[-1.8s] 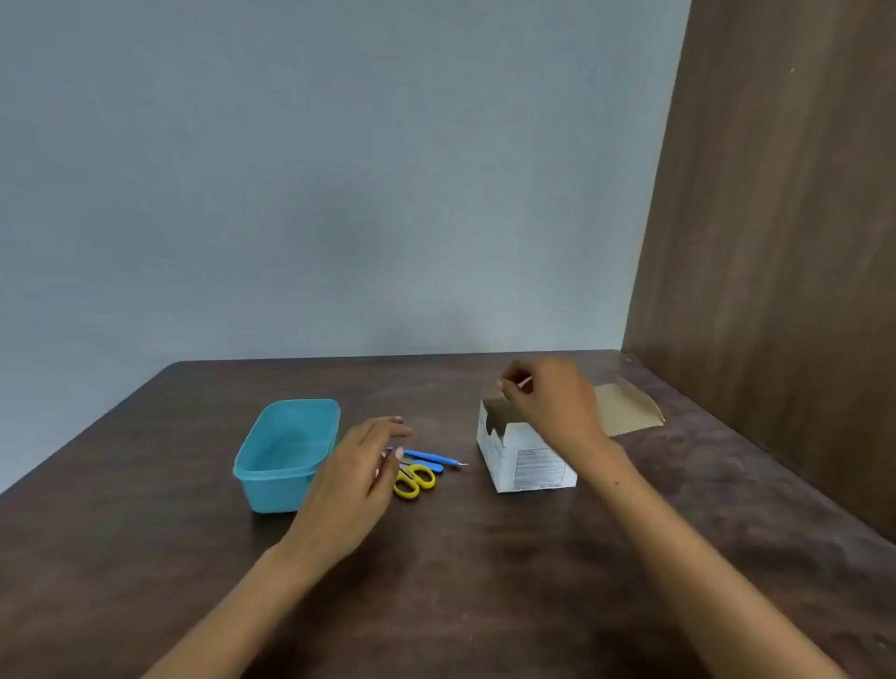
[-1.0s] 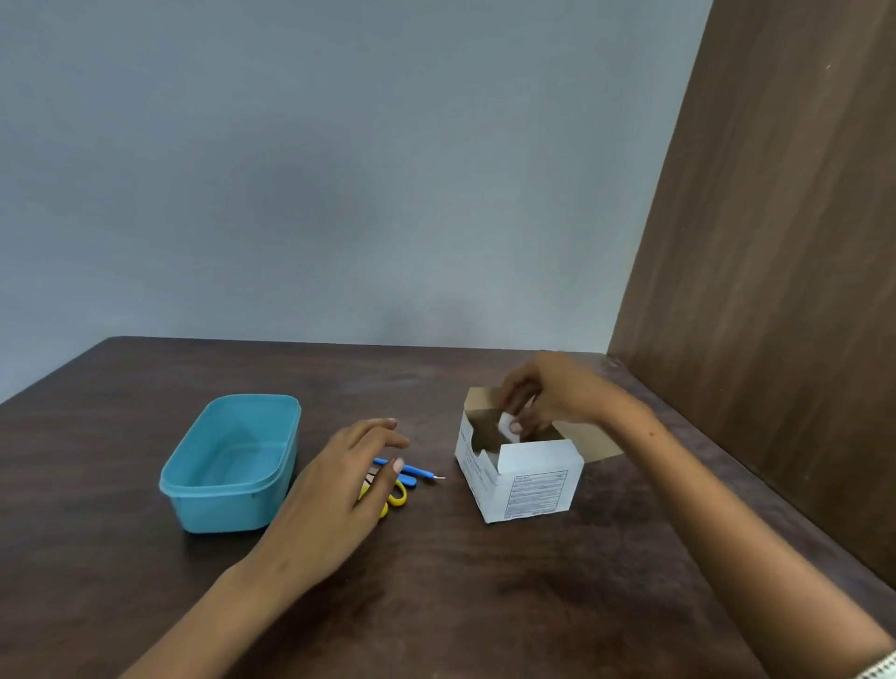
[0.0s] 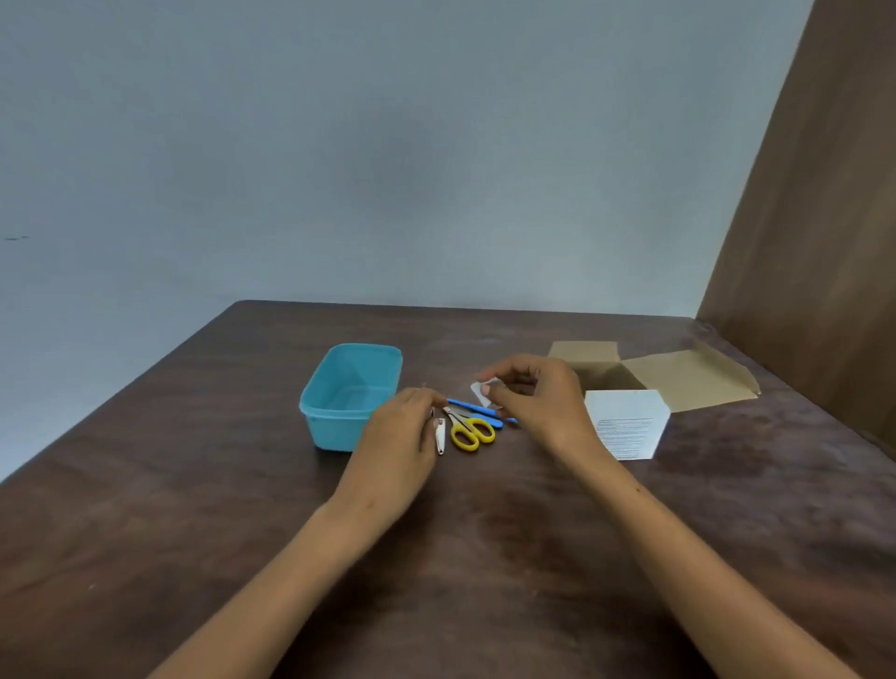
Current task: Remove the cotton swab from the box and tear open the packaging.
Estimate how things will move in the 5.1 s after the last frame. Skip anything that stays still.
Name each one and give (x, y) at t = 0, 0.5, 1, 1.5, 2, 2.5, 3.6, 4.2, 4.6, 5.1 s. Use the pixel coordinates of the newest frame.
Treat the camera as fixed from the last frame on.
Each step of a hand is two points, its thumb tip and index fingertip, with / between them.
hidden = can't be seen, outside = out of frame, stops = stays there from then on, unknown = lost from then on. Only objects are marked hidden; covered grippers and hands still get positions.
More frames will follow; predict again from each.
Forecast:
small white cotton swab pad: (483, 392) (488, 415) (488, 417) (491, 415) (509, 377) (482, 397) (470, 399) (473, 408) hidden hidden
metal tweezers: hidden (436, 416) (436, 416) (439, 430) (482, 398) (468, 405) (461, 404) (462, 407) hidden hidden
left hand: (431, 416)/(448, 401) (440, 442)/(438, 455) (436, 433)/(438, 446) (422, 429)/(424, 439) (460, 390)/(457, 406) (465, 393)/(466, 408) (457, 390)/(459, 400) (462, 394)/(463, 407) (466, 391)/(466, 407) (472, 387)/(467, 392)
right hand: (484, 390)/(478, 381) (475, 416)/(471, 411) (474, 418)/(469, 414) (480, 413)/(473, 412) (506, 372)/(502, 368) (482, 398)/(473, 394) (480, 402)/(466, 401) (470, 412)/(492, 391) (471, 408)/(496, 386) (476, 394)/(505, 372)

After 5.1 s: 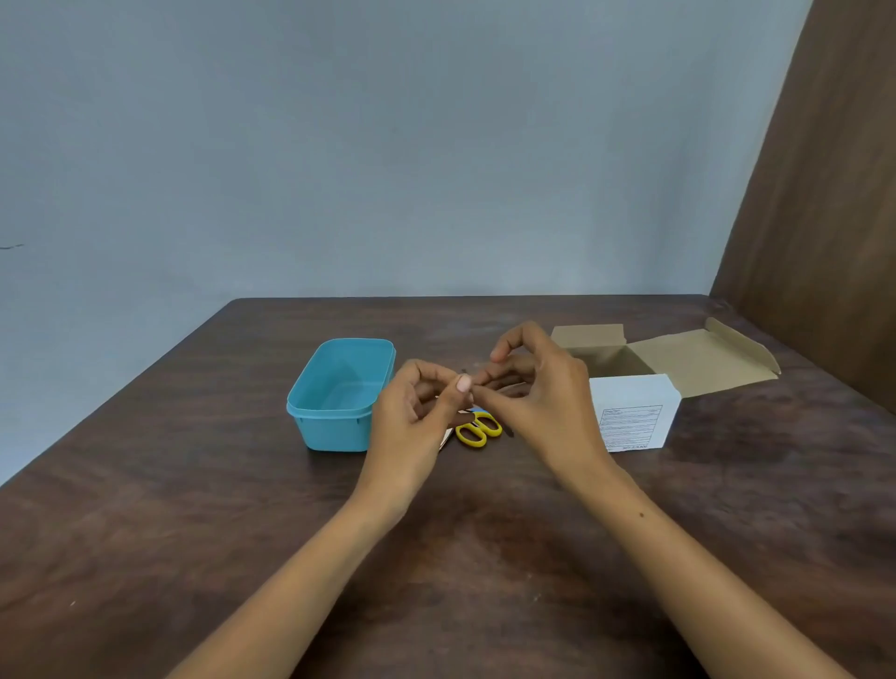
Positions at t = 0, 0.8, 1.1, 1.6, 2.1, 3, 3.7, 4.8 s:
small white cotton swab pad: hidden (500, 363) (478, 385) (497, 366) (471, 385) (481, 374) (496, 365) (491, 366)
metal tweezers: hidden (485, 398) (476, 385) (487, 388) (472, 383) (478, 387) (487, 396) (486, 372)
left hand: (464, 379)/(459, 384) (486, 417)/(490, 403) (474, 405)/(475, 387) (486, 419)/(480, 388) (468, 412)/(431, 412) (472, 412)/(431, 417) (477, 419)/(436, 424) (485, 418)/(466, 393)
right hand: (468, 386)/(497, 362) (498, 359)/(537, 335) (471, 384)/(511, 354) (495, 358)/(536, 340) (465, 397)/(507, 359) (473, 390)/(517, 353) (488, 373)/(533, 347) (482, 371)/(534, 351)

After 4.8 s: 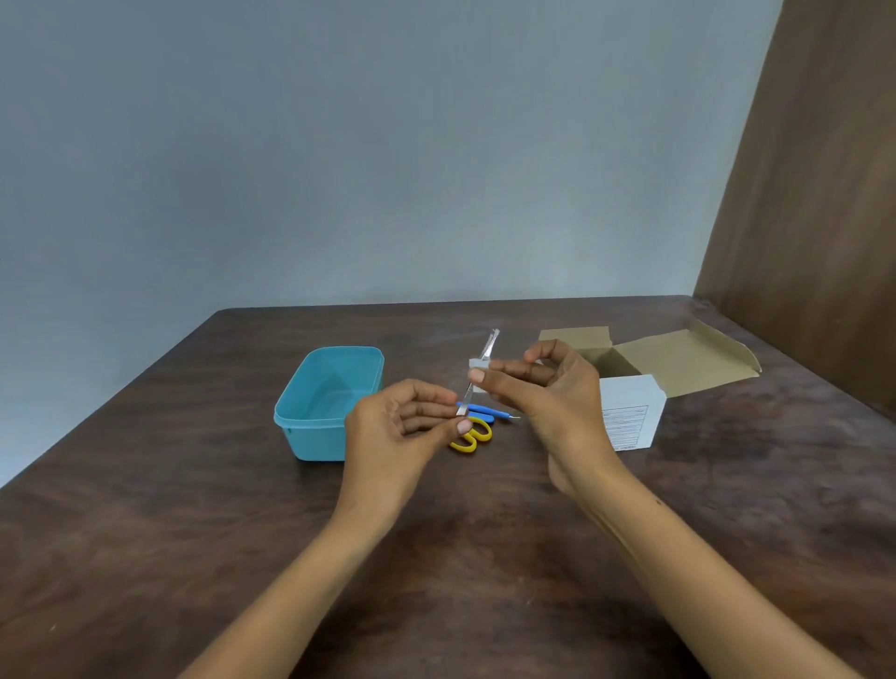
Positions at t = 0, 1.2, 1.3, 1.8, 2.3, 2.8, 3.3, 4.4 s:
small white cotton swab pad: (479, 372) (489, 357) (485, 358) (477, 385) (477, 380) (477, 380) (478, 374) (484, 376)
metal tweezers: (475, 378) (481, 368) (480, 368) (475, 379) (472, 391) (473, 391) (474, 388) (456, 368)
left hand: (475, 424)/(455, 400) (468, 410)/(472, 392) (468, 413)/(474, 394) (471, 412)/(484, 410) (458, 406)/(477, 417) (464, 404)/(477, 418) (464, 400)/(474, 405) (458, 397)/(455, 387)
right hand: (470, 378)/(521, 356) (495, 358)/(500, 341) (487, 359)/(496, 339) (475, 379)/(495, 364) (473, 378)/(505, 358) (476, 371)/(514, 353) (477, 369)/(516, 355) (481, 381)/(520, 362)

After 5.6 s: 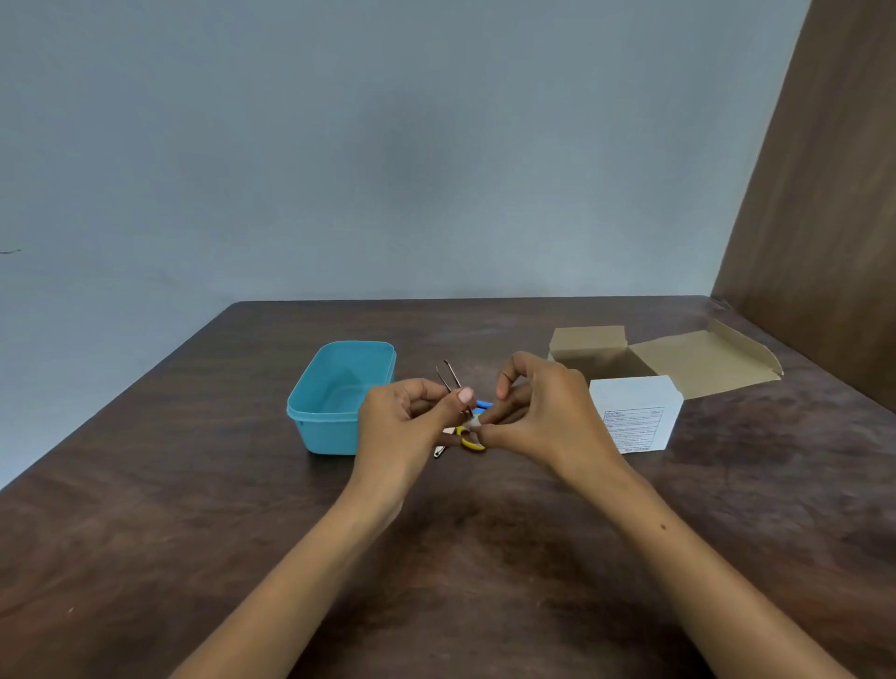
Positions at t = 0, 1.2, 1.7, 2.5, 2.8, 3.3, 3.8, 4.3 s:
small white cotton swab pad: (475, 421) (475, 401) (475, 395) (473, 396) (480, 407) (488, 409) (490, 398) (485, 395)
metal tweezers: (458, 391) (467, 381) (465, 379) (460, 375) (452, 371) (446, 364) (451, 368) (456, 384)
left hand: (470, 392)/(469, 403) (466, 372)/(488, 376) (462, 371)/(481, 370) (458, 365)/(476, 371) (448, 358)/(467, 364) (441, 351)/(454, 356) (439, 355)/(466, 360) (448, 368)/(477, 376)
right hand: (478, 437)/(501, 402) (481, 404)/(487, 385) (477, 397)/(467, 386) (474, 399)/(468, 393) (479, 406)/(497, 404) (491, 413)/(523, 384) (493, 406)/(479, 385) (479, 393)/(475, 382)

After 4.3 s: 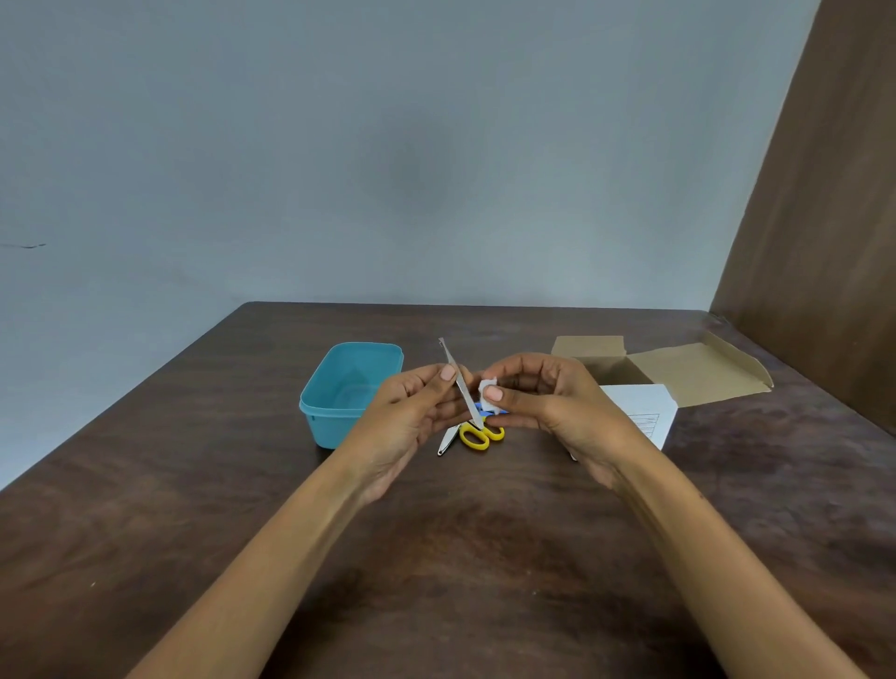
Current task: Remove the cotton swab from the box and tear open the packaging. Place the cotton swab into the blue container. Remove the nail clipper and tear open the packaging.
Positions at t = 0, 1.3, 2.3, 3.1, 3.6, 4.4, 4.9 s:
small white cotton swab pad: (489, 395) (474, 398) (502, 387) (495, 395) (503, 375) (490, 392) (500, 381)
metal tweezers: (462, 384) (361, 387) hidden hidden hidden hidden hidden
silver nail clipper: (448, 440) (448, 440) hidden (448, 422) (485, 397) (489, 393) (493, 394)
left hand: (455, 368)/(482, 377) (376, 371)/(364, 373) (472, 450)/(467, 428) (446, 412)/(447, 405) (479, 406)/(478, 387) (494, 414)/(473, 390) (487, 410)/(441, 400)
right hand: (484, 392)/(480, 382) (470, 397)/(487, 391) (485, 398)/(498, 380) (505, 388)/(493, 383) (503, 371)/(503, 365) (486, 395)/(504, 390) (497, 381)/(518, 368)

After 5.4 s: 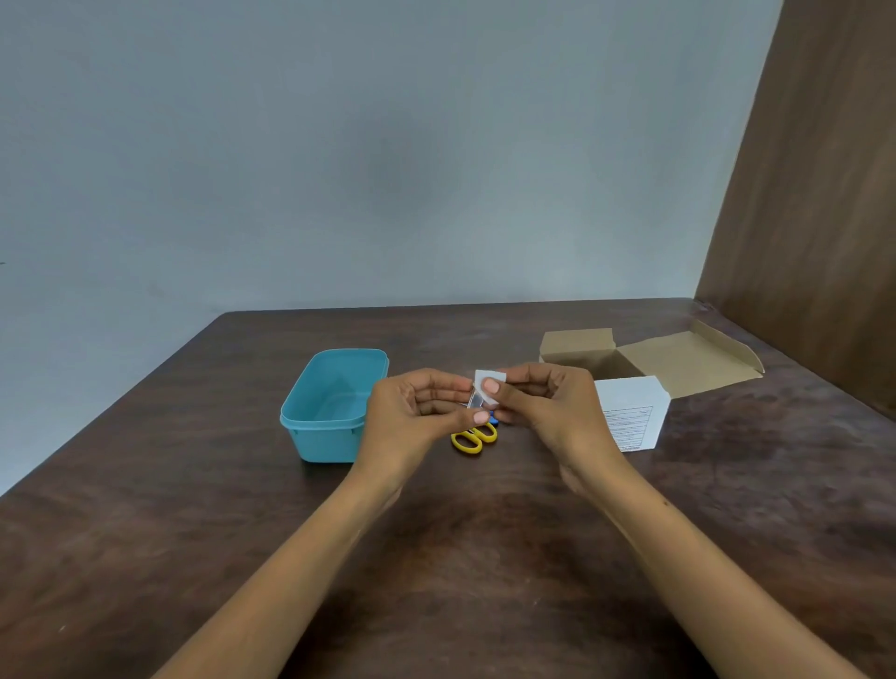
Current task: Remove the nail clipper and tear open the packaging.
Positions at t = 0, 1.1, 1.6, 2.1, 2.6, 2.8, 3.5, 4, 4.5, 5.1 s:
small white cotton swab pad: (489, 385) (468, 394) (472, 384) (483, 388) (473, 371) (470, 390) (471, 390) (482, 382) stops
silver nail clipper: (479, 400) (470, 396) (473, 389) (471, 393) (470, 390) (467, 389) (472, 396) (471, 384) (472, 384) (481, 385)
left hand: (486, 418)/(474, 390) (471, 410)/(473, 390) (476, 415)/(478, 384) (485, 419)/(474, 399) (480, 408)/(478, 382) (472, 411)/(475, 382) (477, 418)/(479, 388) (473, 399)/(472, 378) (473, 403)/(470, 383) (479, 389)/(485, 381)
right hand: (485, 384)/(488, 379) (477, 396)/(465, 388) (484, 388)/(468, 379) (494, 386)/(475, 376) (477, 377)/(469, 370) (476, 398)/(464, 395) (478, 397)/(465, 396) (489, 377)/(482, 376) (489, 374)/(483, 378) (476, 403)/(496, 382)

